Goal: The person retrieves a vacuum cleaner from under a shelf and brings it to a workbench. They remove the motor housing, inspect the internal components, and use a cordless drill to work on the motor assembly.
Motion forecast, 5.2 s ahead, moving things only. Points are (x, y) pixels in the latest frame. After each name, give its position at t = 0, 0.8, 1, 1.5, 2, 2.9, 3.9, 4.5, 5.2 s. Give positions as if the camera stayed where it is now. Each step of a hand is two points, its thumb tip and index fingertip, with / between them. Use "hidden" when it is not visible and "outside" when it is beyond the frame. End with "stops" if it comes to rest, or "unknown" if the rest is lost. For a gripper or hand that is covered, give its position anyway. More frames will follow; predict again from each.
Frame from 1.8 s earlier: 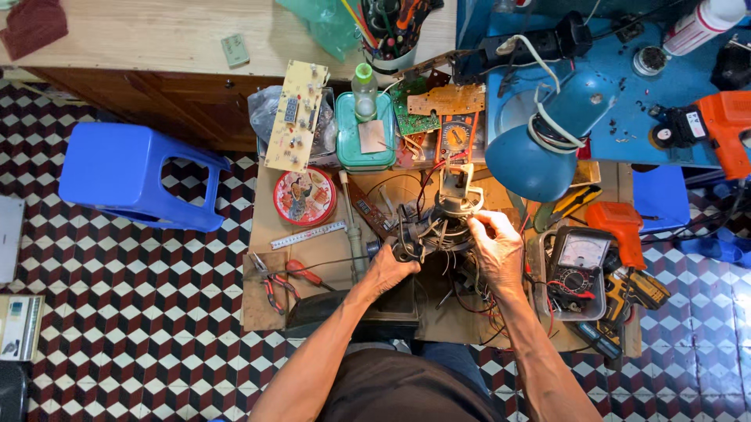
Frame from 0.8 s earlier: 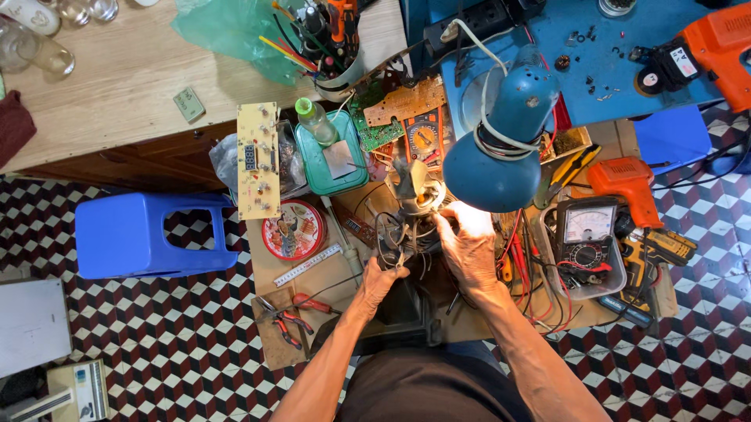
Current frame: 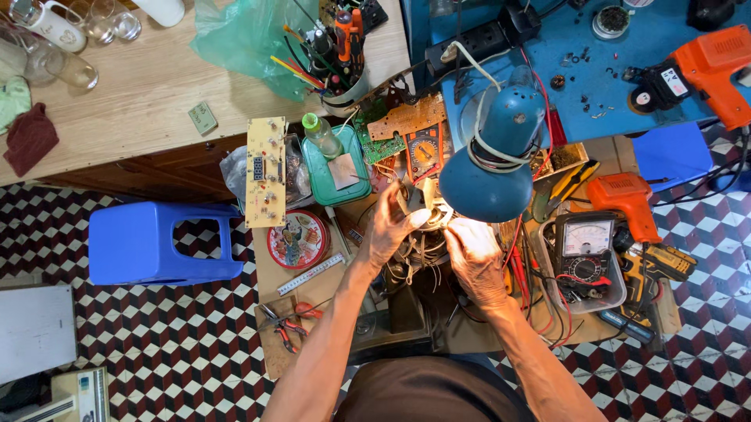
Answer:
metal motor end cover: (420, 206) (417, 213) (417, 212) (419, 212) (419, 212) (423, 207) (422, 207) (422, 209) (369, 203)
fan motor housing with stator and wires: (427, 237) (428, 238) (429, 238) (432, 238) (432, 236) (431, 232) (434, 233) (436, 234) (442, 226)
left hand: (422, 217)/(397, 180) (420, 223)/(400, 200) (420, 220)/(403, 199) (428, 218)/(415, 195) (426, 217)/(410, 190) (429, 211)/(414, 185) (426, 208)/(412, 182) (422, 205)/(409, 186) (356, 192)/(352, 180)
right hand: (447, 233)/(450, 226) (450, 234)/(453, 223) (450, 233)/(454, 225) (452, 232)/(458, 226) (452, 230)/(456, 223) (453, 230)/(458, 219) (452, 227)/(453, 217) (452, 217)/(449, 206) (386, 200)/(387, 194)

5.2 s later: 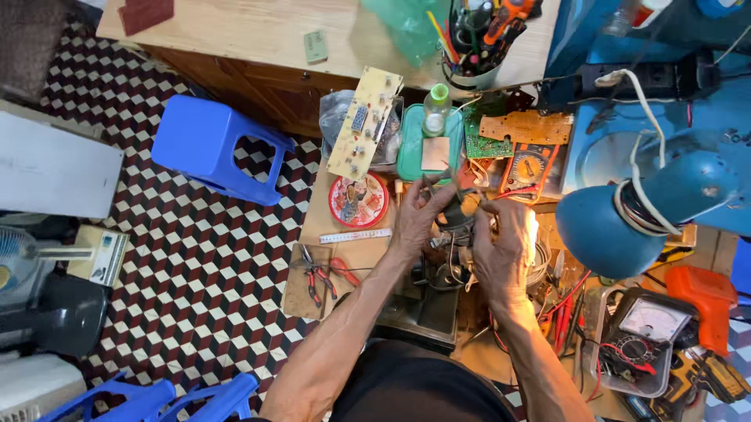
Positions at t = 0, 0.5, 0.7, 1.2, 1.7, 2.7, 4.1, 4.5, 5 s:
metal motor end cover: (455, 207) (393, 259) (392, 265) (386, 256) (398, 250) (362, 238) (371, 213) stops
left hand: (447, 192)/(442, 176) (382, 234)/(387, 233) (391, 257)/(389, 250) (358, 245)/(392, 253) (363, 242)/(400, 255) (363, 239)/(350, 231) (452, 295)/(459, 292) (476, 302)/(481, 299) (513, 350)/(522, 336)
right hand: (478, 214)/(483, 208) (407, 258)/(414, 252) (405, 260)/(410, 254) (508, 299)/(511, 292) (513, 344)/(513, 340) (478, 329)/(482, 317) (482, 312)/(472, 313) (514, 341)/(501, 329) (656, 419)/(659, 412)

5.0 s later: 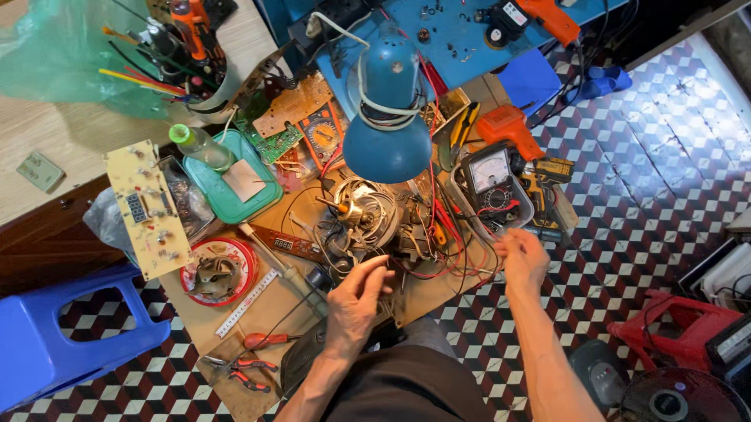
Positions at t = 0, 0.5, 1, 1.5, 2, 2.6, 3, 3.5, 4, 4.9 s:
motor rotor with steel shaft: (347, 212) (347, 212) (350, 201) (351, 202) (309, 199) (341, 194) (340, 190) (345, 191) (366, 205) (356, 201)
fan motor housing with stator and wires: (363, 218) (363, 218) (366, 205) (369, 206) (363, 201) (370, 187) stops
left hand: (381, 273)/(382, 256) (329, 233)/(326, 226) (357, 204)/(349, 203) (370, 208)/(348, 203) (300, 198)/(311, 201) (334, 192)/(342, 196) (331, 194)/(340, 191) (339, 196)/(342, 187) (361, 211)/(371, 196) (349, 200)/(355, 198)
right hand: (504, 229)/(504, 222) (477, 213)/(481, 204) (398, 217)/(404, 198) (391, 220)/(401, 193) (395, 220)/(405, 196) (413, 200)/(407, 194) (414, 196)/(408, 192) (397, 202)/(401, 186) (384, 218)/(376, 235) (371, 215)/(376, 201)

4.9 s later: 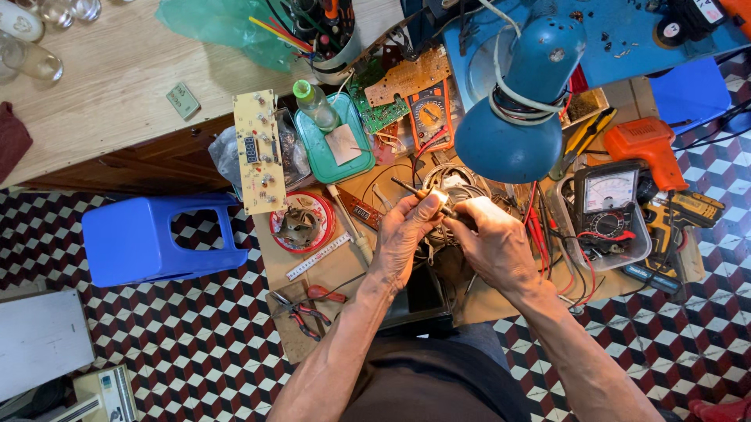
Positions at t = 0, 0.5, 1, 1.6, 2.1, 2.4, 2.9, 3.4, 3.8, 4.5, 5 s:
motor rotor with steel shaft: (435, 203) (443, 208) (435, 200) (439, 196) (428, 192) (427, 195) (430, 199) (437, 202) (440, 192) (422, 183) (408, 182)
left hand: (429, 202)/(434, 199) (431, 209)/(443, 208) (429, 199)/(433, 193) (433, 198)/(437, 190) (420, 192)/(425, 185) (420, 195)/(426, 188) (424, 199)/(428, 191) (430, 204)/(437, 195) (434, 194)/(438, 187) (413, 179)/(414, 182) (399, 181)/(400, 183)
right hand: (448, 223)/(457, 209) (464, 226)/(453, 242) (477, 214)/(457, 226) (479, 211)/(458, 221) (507, 214)/(484, 216) (491, 221)/(479, 214) (480, 225)/(471, 220) (472, 224)/(466, 221) (476, 214)/(467, 211) (501, 198)/(485, 196) (509, 202)/(493, 206)

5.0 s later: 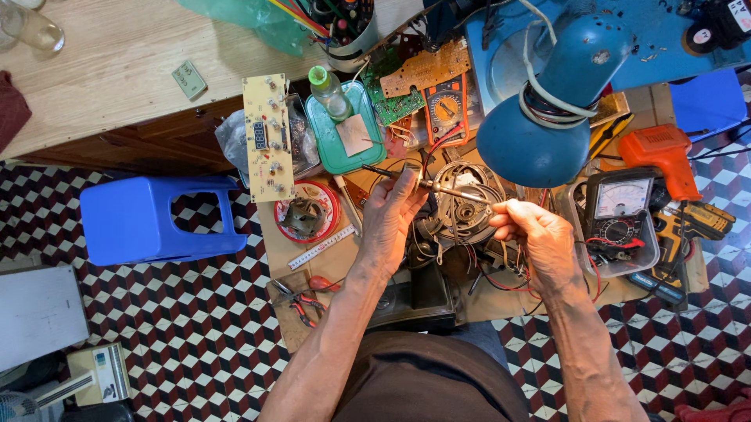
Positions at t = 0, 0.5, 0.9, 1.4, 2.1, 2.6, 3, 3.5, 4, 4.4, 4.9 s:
motor rotor with steel shaft: (413, 179) (403, 182) (307, 239) (294, 225) (304, 215) (308, 210) (312, 217) stops
fan motor housing with stator and wires: (465, 204) (465, 204) (465, 204) (465, 204) (465, 204) (465, 204) (465, 204) (488, 201) stops
grey power cord: hidden hidden hidden hidden hidden hidden hidden (488, 221) (487, 226) (497, 231) (512, 232)
left hand: (405, 178)/(405, 180) (394, 183)/(393, 182) (298, 230)/(308, 231) (289, 208)/(297, 212) (286, 212)/(292, 210) (300, 208)/(299, 204) (292, 222)/(299, 215) (462, 223)/(453, 207) (459, 218)/(453, 209) (458, 221)/(450, 214) (410, 210)/(414, 202)
right hand: (515, 206)/(498, 208) (527, 201)/(507, 205) (521, 211)/(504, 217) (505, 228)/(492, 232) (510, 228)/(498, 231) (509, 231)/(498, 234) (504, 250)/(497, 247) (524, 247)/(520, 233) (471, 233)/(484, 228) (494, 244)/(502, 234) (514, 243)/(507, 238)

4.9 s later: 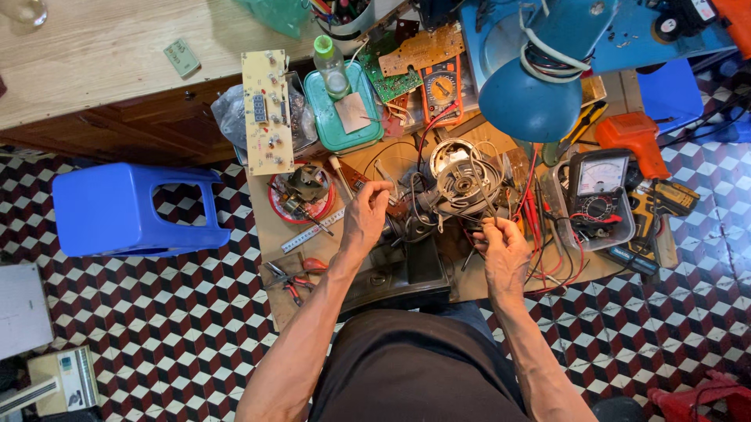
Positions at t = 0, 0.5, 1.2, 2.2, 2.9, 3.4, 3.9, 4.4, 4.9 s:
grey power cord: (488, 213) (474, 208) (507, 242) (503, 288) (491, 270) (543, 220) (531, 220) (521, 220) (510, 236)
left hand: (391, 194)/(395, 186) (417, 244)/(404, 224) (401, 231)/(400, 213) (414, 249)/(413, 235) (391, 250)/(387, 243) (407, 275)/(406, 269) (398, 265)/(397, 259) (276, 258)/(296, 269) (259, 262)/(263, 264)
right hand: (490, 225)/(483, 221) (477, 218)/(471, 217) (520, 231)/(513, 230) (467, 301)/(478, 305) (482, 295)/(471, 275) (565, 246)/(551, 237) unknown

